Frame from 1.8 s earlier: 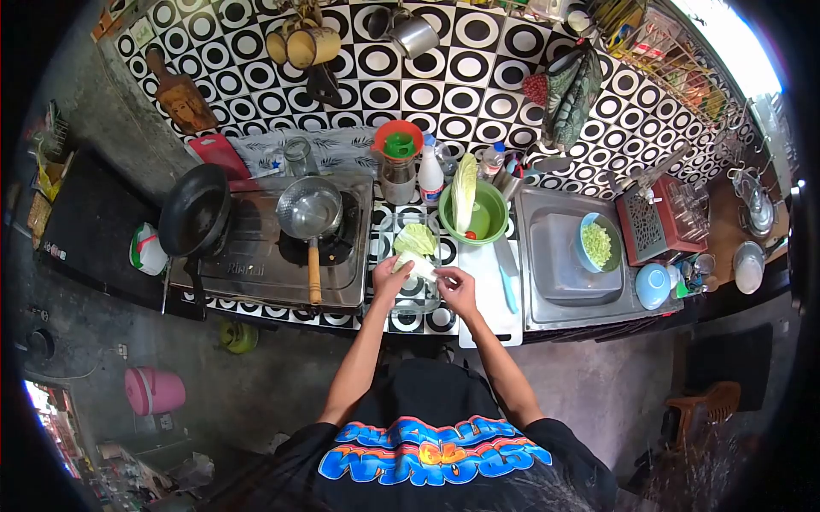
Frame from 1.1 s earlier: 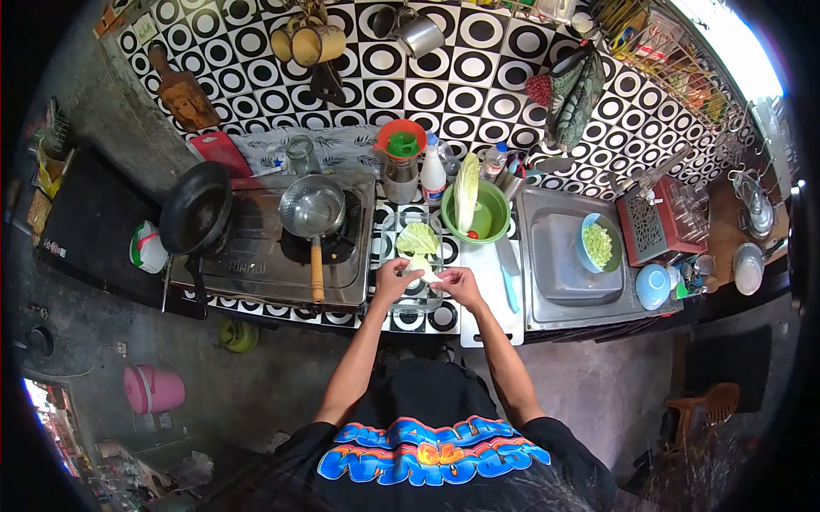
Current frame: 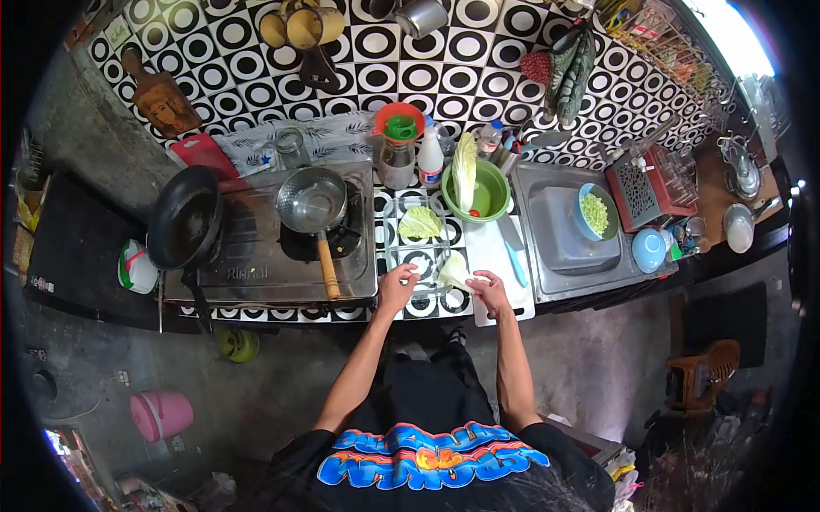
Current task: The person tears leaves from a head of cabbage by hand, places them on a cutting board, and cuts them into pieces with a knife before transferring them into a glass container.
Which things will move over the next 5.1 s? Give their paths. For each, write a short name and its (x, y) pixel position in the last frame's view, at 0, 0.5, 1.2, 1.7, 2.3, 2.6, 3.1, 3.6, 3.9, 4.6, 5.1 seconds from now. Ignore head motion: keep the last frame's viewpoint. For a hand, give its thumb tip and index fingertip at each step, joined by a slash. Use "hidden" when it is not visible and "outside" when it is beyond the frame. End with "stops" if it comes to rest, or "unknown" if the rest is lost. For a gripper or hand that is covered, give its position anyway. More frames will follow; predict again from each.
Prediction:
pale cabbage leaf: (452, 273) (460, 273) (497, 257) (501, 258) (507, 263) (514, 275) (503, 258) (503, 262) stops
left hand: (418, 275)/(415, 269) (434, 273)/(425, 264) (496, 274)/(490, 264) (499, 267)/(490, 258) (512, 273)/(501, 262) (510, 283)/(516, 261) (505, 266)/(500, 246) stops
right hand: (467, 281)/(472, 273) (474, 282)/(478, 274) (520, 260)/(522, 248) (534, 266)/(533, 252) (534, 278)/(532, 256) (533, 280)/(534, 257) (532, 282)/(529, 260) (530, 281)/(526, 261) (527, 278)/(526, 257) (519, 260)/(518, 238) (517, 257)/(514, 239)

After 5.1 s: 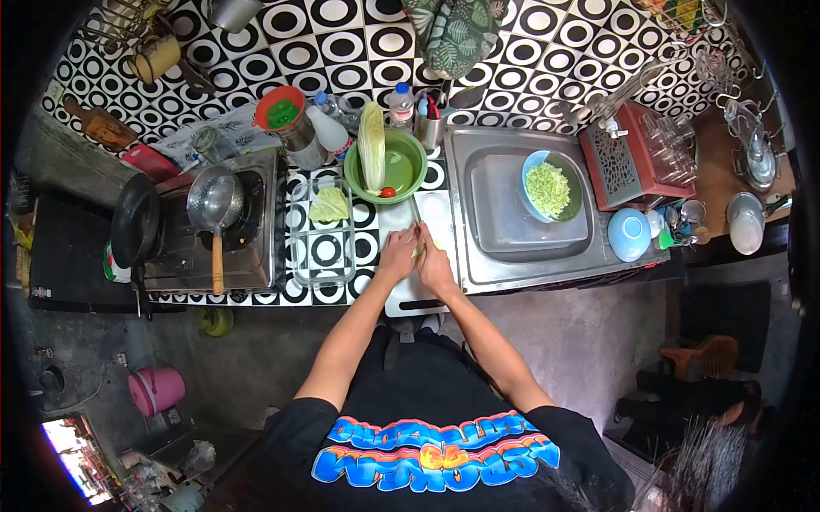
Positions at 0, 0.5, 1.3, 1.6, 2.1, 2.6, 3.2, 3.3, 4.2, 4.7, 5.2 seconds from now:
kitchen knife with blue handle: (419, 224) (428, 246) (430, 252) (421, 233) (416, 222) (429, 257) (425, 251) (427, 251) (419, 235) (422, 245) (427, 258)
right hand: (424, 245)/(425, 222) (437, 278)/(438, 251) (438, 289)/(440, 257) (430, 266)/(430, 235) (422, 252)/(423, 223) (440, 289)/(442, 260) (436, 289)/(437, 257) (437, 286)/(438, 255) (424, 259)/(424, 232) (432, 278)/(431, 250) (442, 298)/(440, 268)

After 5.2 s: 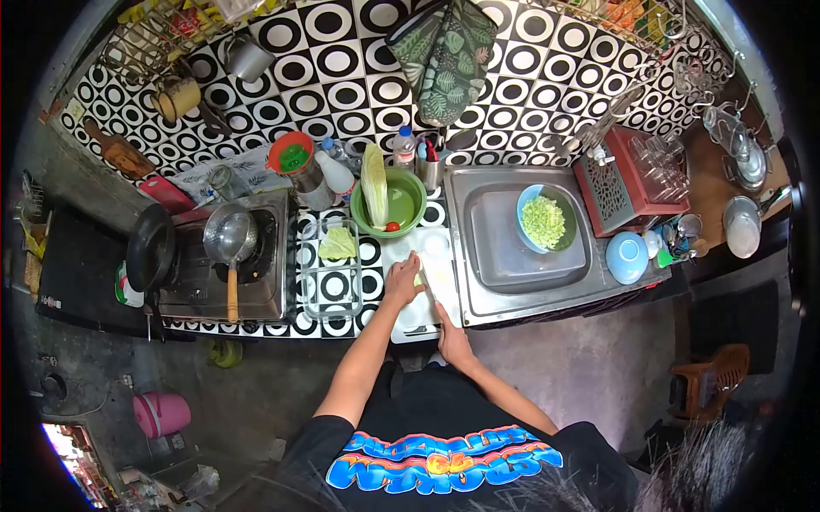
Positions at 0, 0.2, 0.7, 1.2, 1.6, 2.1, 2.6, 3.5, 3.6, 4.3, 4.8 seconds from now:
kitchen knife with blue handle: (429, 292) (429, 283) (439, 274) (437, 276) (435, 268) (440, 272) (448, 287) (444, 286) (445, 283) (428, 283) (424, 282)
right hand: (444, 330)/(441, 301) (444, 322)/(440, 294) (451, 302)/(447, 276) (446, 306)/(445, 277) (448, 300)/(441, 268) (450, 304)/(447, 273) (460, 314)/(458, 287) (455, 315)/(455, 289) (454, 314)/(452, 289) (436, 310)/(436, 285) (432, 309)/(432, 284)

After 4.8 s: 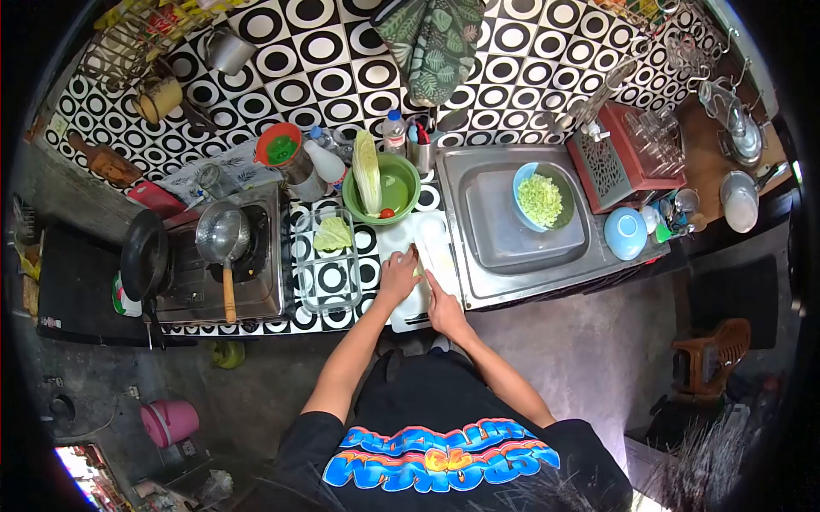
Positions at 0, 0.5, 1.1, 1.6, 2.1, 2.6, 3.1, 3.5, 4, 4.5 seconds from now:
kitchen knife with blue handle: (423, 268) (421, 265) (431, 288) (434, 299) (423, 271) (431, 281) (425, 273) (423, 277) (421, 268) (429, 290)
right hand: (433, 295)/(431, 269) (430, 292)/(427, 268) (442, 320)/(442, 292) (446, 330)/(447, 304) (433, 297)/(432, 271) (445, 310)/(442, 284) (435, 299)/(435, 274) (429, 300)/(429, 273) (429, 298)/(429, 273) (436, 322)/(439, 296)

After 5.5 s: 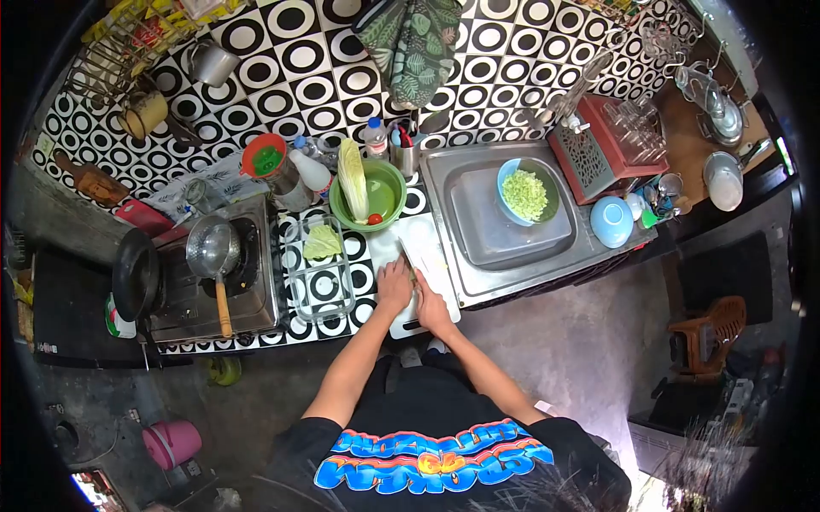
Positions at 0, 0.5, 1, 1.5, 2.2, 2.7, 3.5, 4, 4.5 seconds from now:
kitchen knife with blue handle: (411, 264) (415, 270) (418, 280) (426, 291) (420, 263) (414, 274) (419, 282) stops
right hand: (420, 293)/(420, 268) (424, 294)/(426, 269) (426, 305)/(429, 294) (433, 315)/(439, 313) (428, 290)/(429, 267) (424, 301)/(421, 276) (430, 314)/(428, 287) stops

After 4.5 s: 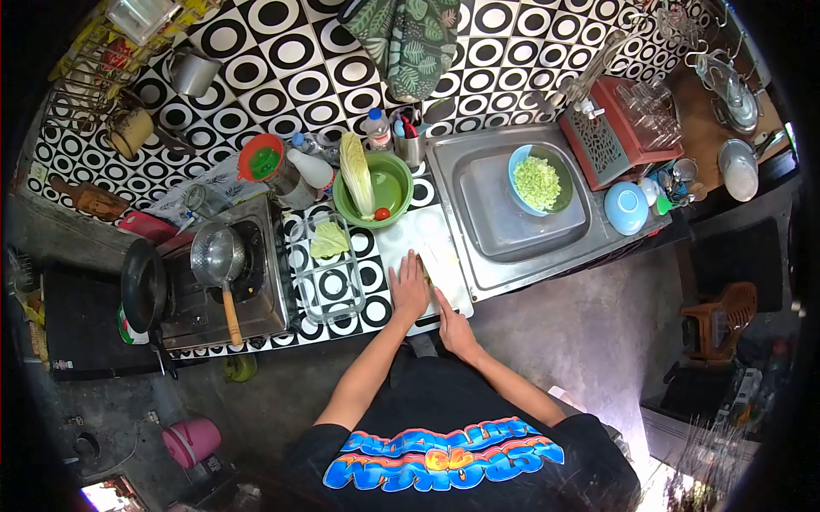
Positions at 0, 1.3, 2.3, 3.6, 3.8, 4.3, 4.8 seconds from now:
kitchen knife with blue handle: (429, 280) (415, 252) (431, 287) (422, 253) (428, 264) (426, 286) (419, 273)
right hand: (443, 313)/(440, 288) (429, 279)/(425, 255) (440, 317)/(439, 291) (432, 281)/(430, 256) (440, 295)/(437, 270) (438, 317)/(437, 291) (428, 301)/(427, 276)

